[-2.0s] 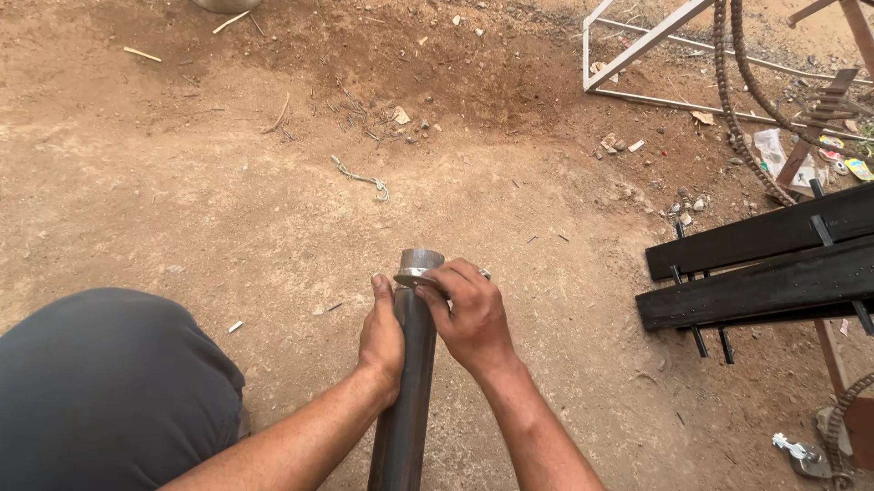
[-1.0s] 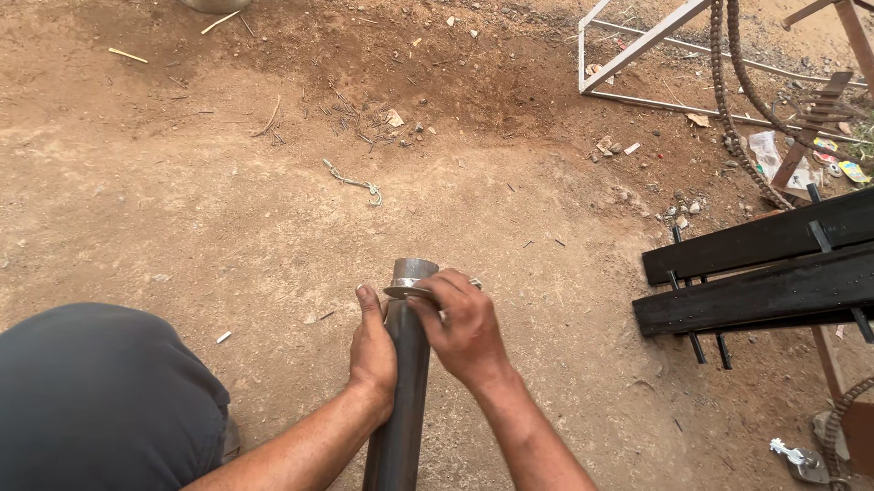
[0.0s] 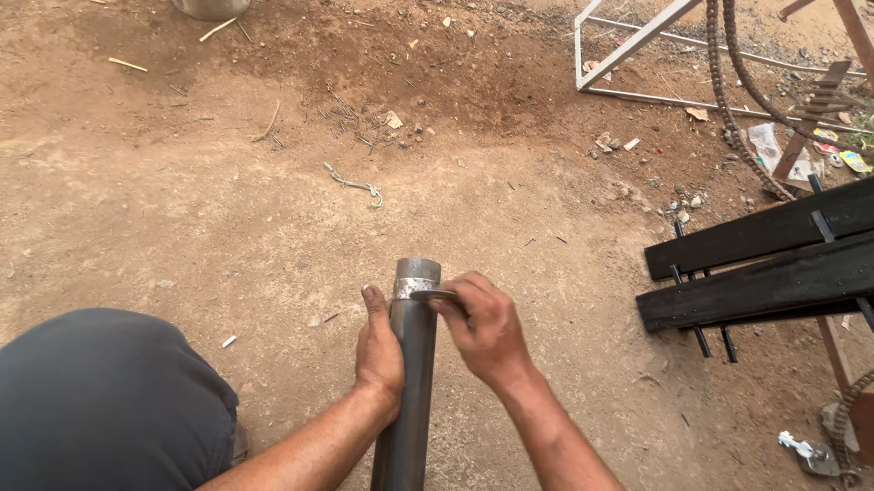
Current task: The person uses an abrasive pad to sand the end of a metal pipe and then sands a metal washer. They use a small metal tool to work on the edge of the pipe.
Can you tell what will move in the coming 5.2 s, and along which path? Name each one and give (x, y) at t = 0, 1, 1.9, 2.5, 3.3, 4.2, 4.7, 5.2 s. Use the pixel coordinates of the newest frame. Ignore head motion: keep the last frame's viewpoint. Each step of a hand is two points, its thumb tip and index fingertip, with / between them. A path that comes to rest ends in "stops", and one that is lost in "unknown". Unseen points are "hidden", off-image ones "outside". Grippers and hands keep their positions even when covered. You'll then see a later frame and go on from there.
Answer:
gray metal pipe: (411, 375) (407, 377) (410, 377) (410, 375) (411, 376) (413, 351) (414, 354) (410, 343)
small round abrasive disc: (433, 295) (457, 304) (459, 303) (462, 309) (434, 290) (425, 305) (440, 299) (437, 302)
left hand: (367, 294)/(409, 332) (371, 291)/(408, 330) (374, 290)/(408, 328) (376, 290)/(409, 328) (433, 405)/(425, 392) (440, 404)/(399, 388) (432, 390)/(427, 389) (432, 401)/(405, 379)
right hand: (435, 298)/(437, 296) (449, 310)/(454, 309) (446, 304)/(450, 303) (454, 309)/(455, 308) (437, 300)/(437, 286) (428, 304)/(428, 300) (438, 303)/(441, 300) (433, 300)/(432, 293)

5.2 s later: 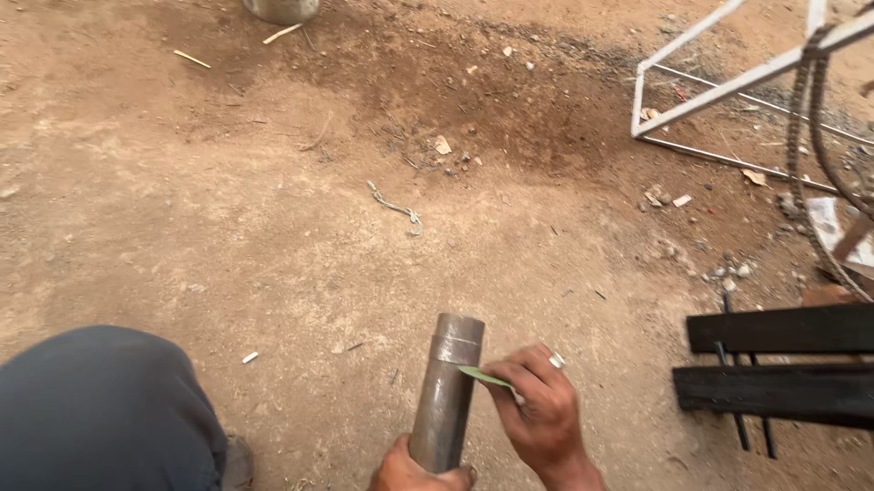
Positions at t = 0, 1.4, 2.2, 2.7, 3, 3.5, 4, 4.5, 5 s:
small round abrasive disc: (485, 376) (564, 338) (545, 346) (500, 331) (474, 320) (465, 326) (493, 334) (546, 333) (536, 338)
left hand: (462, 477)/(432, 441) (464, 349)/(456, 368) (464, 342)/(456, 360) (468, 344)/(458, 360) (462, 344)/(456, 360) (471, 356)/(466, 368) (461, 354)/(453, 364) (457, 340)/(457, 351) (466, 348)/(455, 359)
right hand: (480, 373)/(480, 366) (557, 348)/(560, 340) (538, 350)/(542, 344) (496, 336)/(495, 331) (472, 319)/(470, 306) (460, 334)/(450, 307) (499, 351)/(493, 339) (548, 342)/(551, 324) (532, 347)/(534, 332)

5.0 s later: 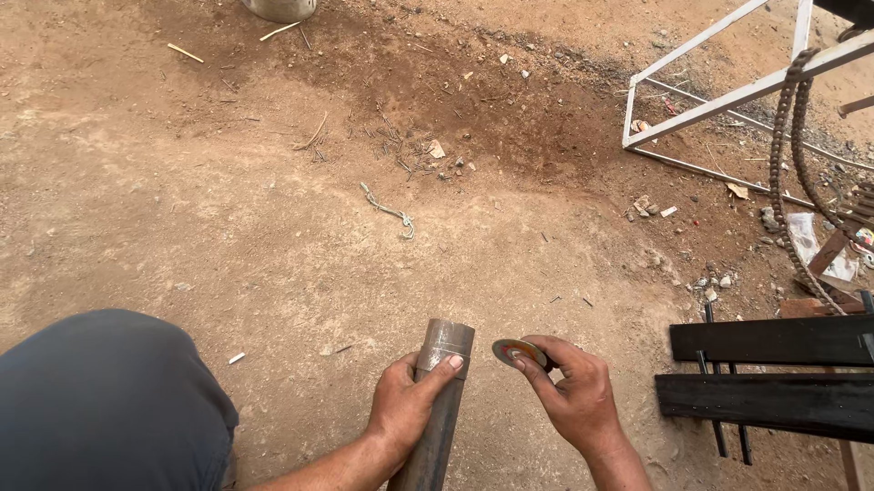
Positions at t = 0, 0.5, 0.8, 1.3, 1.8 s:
small round abrasive disc: (520, 355) (492, 352) (501, 349) (478, 348) (527, 437)
right hand: (517, 363)/(519, 349) (490, 357)/(491, 347) (500, 354)/(502, 346) (473, 350)/(471, 345) (531, 443)/(527, 435)

